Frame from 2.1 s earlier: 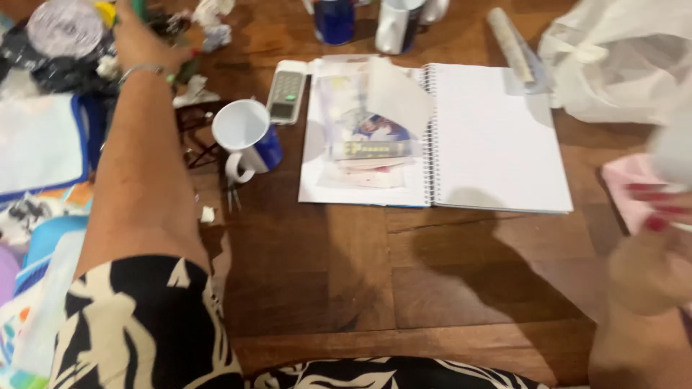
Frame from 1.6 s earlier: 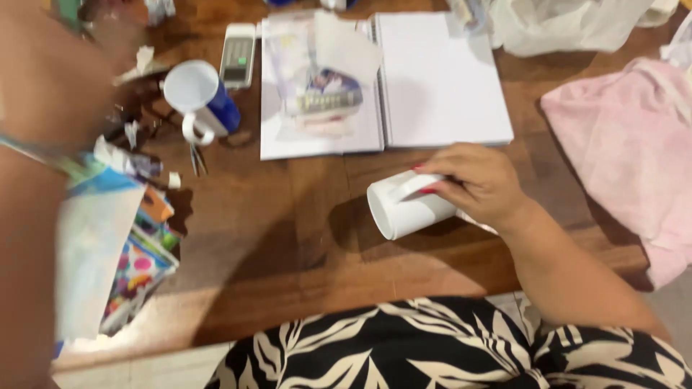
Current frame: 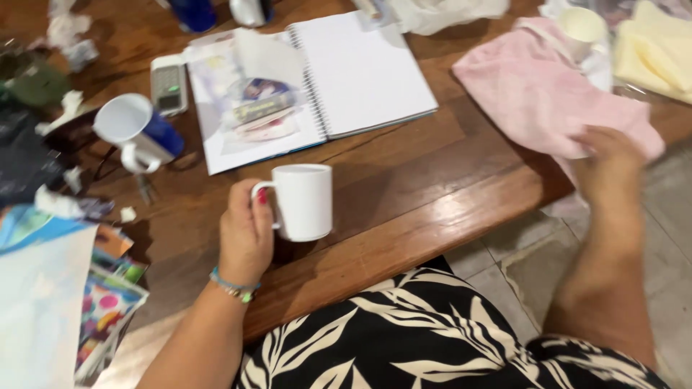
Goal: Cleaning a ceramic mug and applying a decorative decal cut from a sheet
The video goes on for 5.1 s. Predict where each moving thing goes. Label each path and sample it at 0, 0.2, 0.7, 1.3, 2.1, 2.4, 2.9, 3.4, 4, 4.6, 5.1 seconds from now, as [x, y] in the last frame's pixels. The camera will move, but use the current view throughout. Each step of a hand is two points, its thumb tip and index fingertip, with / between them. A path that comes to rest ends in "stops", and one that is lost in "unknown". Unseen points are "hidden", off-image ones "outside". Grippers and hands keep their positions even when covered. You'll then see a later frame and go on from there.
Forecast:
plain white ceramic mug: [302, 201] [300, 197] [299, 201] [293, 198] [295, 196] [291, 209] [286, 194] [295, 197] [313, 210] [307, 205] [315, 216]
pink towel: [546, 103] [517, 120] [405, 190] [403, 188] [402, 190] [406, 180] [400, 185] [404, 168] [397, 170] [396, 180] [396, 187]
left hand: [260, 198]/[262, 187] [259, 196]/[259, 192] [263, 198]/[261, 210] [261, 197]/[265, 210] [264, 196]/[266, 211] [267, 199]/[269, 212] [270, 197]/[270, 208] [260, 202]/[263, 210] [263, 194]/[269, 208] [254, 192]/[260, 208] [266, 193]/[271, 212]

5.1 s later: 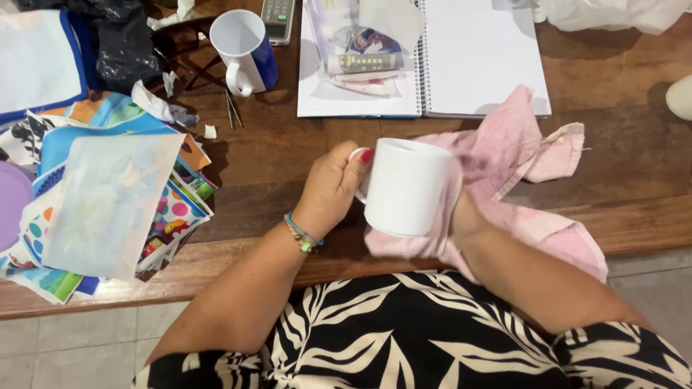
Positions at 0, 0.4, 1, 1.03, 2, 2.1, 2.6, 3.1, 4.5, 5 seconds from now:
plain white ceramic mug: [407, 187] [407, 184] [398, 162] [398, 161] [387, 169] [385, 166] [386, 160] [415, 216] [387, 182] [382, 172]
pink towel: [503, 184] [492, 173] [500, 168] [500, 168] [487, 180] [485, 181] [489, 182] [488, 189] [555, 153] [600, 156]
left hand: [367, 148]/[362, 168] [366, 152]/[359, 172] [387, 179]/[365, 190] [389, 182]/[367, 191] [381, 172]/[367, 181] [381, 171]/[367, 181] [382, 170]/[367, 180] [402, 216]/[383, 203] [347, 160]/[345, 170] [345, 145]/[345, 168]
right hand: [419, 166]/[452, 105] [422, 177]/[457, 110] [398, 193]/[420, 156] [400, 190]/[420, 163] [408, 170]/[405, 142] [398, 185]/[398, 155] [401, 181]/[406, 149] [458, 158]/[437, 139] [536, 192]/[549, 153] unknown

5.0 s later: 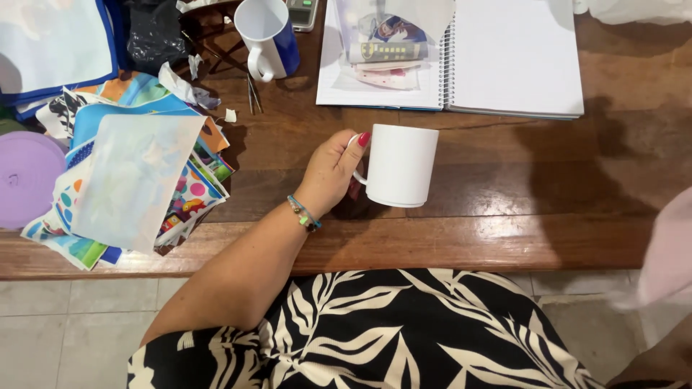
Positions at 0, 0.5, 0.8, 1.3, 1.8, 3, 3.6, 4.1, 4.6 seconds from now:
plain white ceramic mug: [400, 165] [402, 151] [405, 144] [420, 165] stops
pink towel: [639, 162] [679, 166] [673, 170] [681, 110] [671, 13] stops
rolled colorful cartoon decal sheet: hidden outside outside outside outside outside [377, 25] [374, 29] [400, 39]
left hand: [364, 136]/[362, 159] [368, 140]/[361, 148] [387, 160]/[354, 162] [399, 188]/[371, 178] [355, 94]/[352, 90] [370, 73]/[369, 39] [380, 88]/[382, 55] [370, 87]/[384, 76] [385, 99]/[398, 57]

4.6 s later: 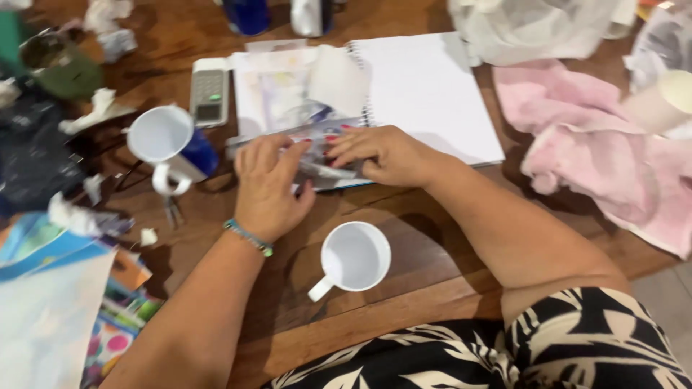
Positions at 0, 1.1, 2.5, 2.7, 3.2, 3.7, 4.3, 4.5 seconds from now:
rolled colorful cartoon decal sheet: [303, 146] [294, 147] [285, 146] [288, 145] [287, 145] [284, 146] stops
white plastic bag: [535, 28] [564, 21] [501, 24] stops
curved white paper piece: [339, 78] [339, 78] [381, 99] [383, 107] [393, 108] [402, 91] [423, 95] [423, 95]
left hand: [308, 187]/[309, 149] [308, 189]/[316, 153] [325, 191]/[322, 154] [323, 190]/[320, 152] stops
right hand: [363, 161]/[341, 165] [559, 27]/[577, 13] [422, 137]/[404, 126] [429, 151]/[414, 126] [401, 149]/[411, 105] [412, 127]/[414, 103] [336, 111]/[341, 85] [350, 112]/[347, 86]

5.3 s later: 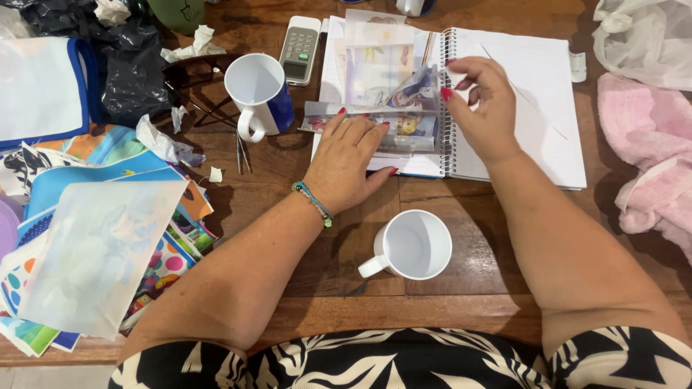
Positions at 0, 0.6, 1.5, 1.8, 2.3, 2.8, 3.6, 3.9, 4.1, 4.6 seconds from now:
rolled colorful cartoon decal sheet: [370, 121] [380, 110] [388, 88] [383, 93] [372, 107] [370, 103] [362, 108] stops
left hand: [393, 169]/[387, 127] [402, 177]/[404, 153] [390, 173]/[406, 165] [402, 163]/[408, 160] [392, 157]/[405, 150] [384, 149]/[401, 138] [390, 160]/[399, 141] [389, 151]/[398, 149] [387, 151]/[395, 150] [388, 150]/[388, 153]
right hand: [446, 94]/[448, 71] [436, 105]/[440, 88] [449, 96]/[452, 85] [438, 99]/[445, 84] [428, 109]/[433, 93] [419, 119]/[424, 106] [417, 119]/[422, 112] [418, 120]/[418, 113] stops

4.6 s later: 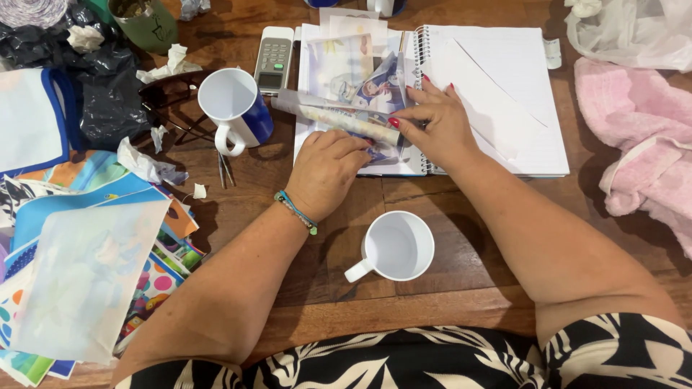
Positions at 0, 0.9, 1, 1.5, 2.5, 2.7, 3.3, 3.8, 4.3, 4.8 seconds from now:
rolled colorful cartoon decal sheet: [338, 117] [356, 97] [355, 96] [353, 98] [356, 92] [356, 96] [354, 101] [351, 104] [348, 99] [348, 96]
curled dark blue printed decal sheet: [378, 151] [380, 137] [379, 137] [379, 139] [380, 135] [379, 134] [351, 138] [351, 151] [354, 146] [357, 142]
left hand: [366, 153]/[367, 156] [370, 161]/[373, 160] [370, 161]/[373, 160] [370, 162]/[374, 160] [364, 160]/[370, 156] [361, 153]/[367, 149] [336, 150]/[334, 123] [338, 156]/[343, 154] [347, 157]/[345, 154] [346, 158]/[347, 147]
right hand: [397, 122]/[395, 115] [412, 107]/[409, 98] [413, 108]/[409, 99] [409, 110]/[406, 98] [415, 114]/[413, 104] [417, 120]/[397, 88] [387, 142]/[384, 106] [403, 120]/[398, 99] [404, 128]/[390, 123] [400, 127]/[382, 113]

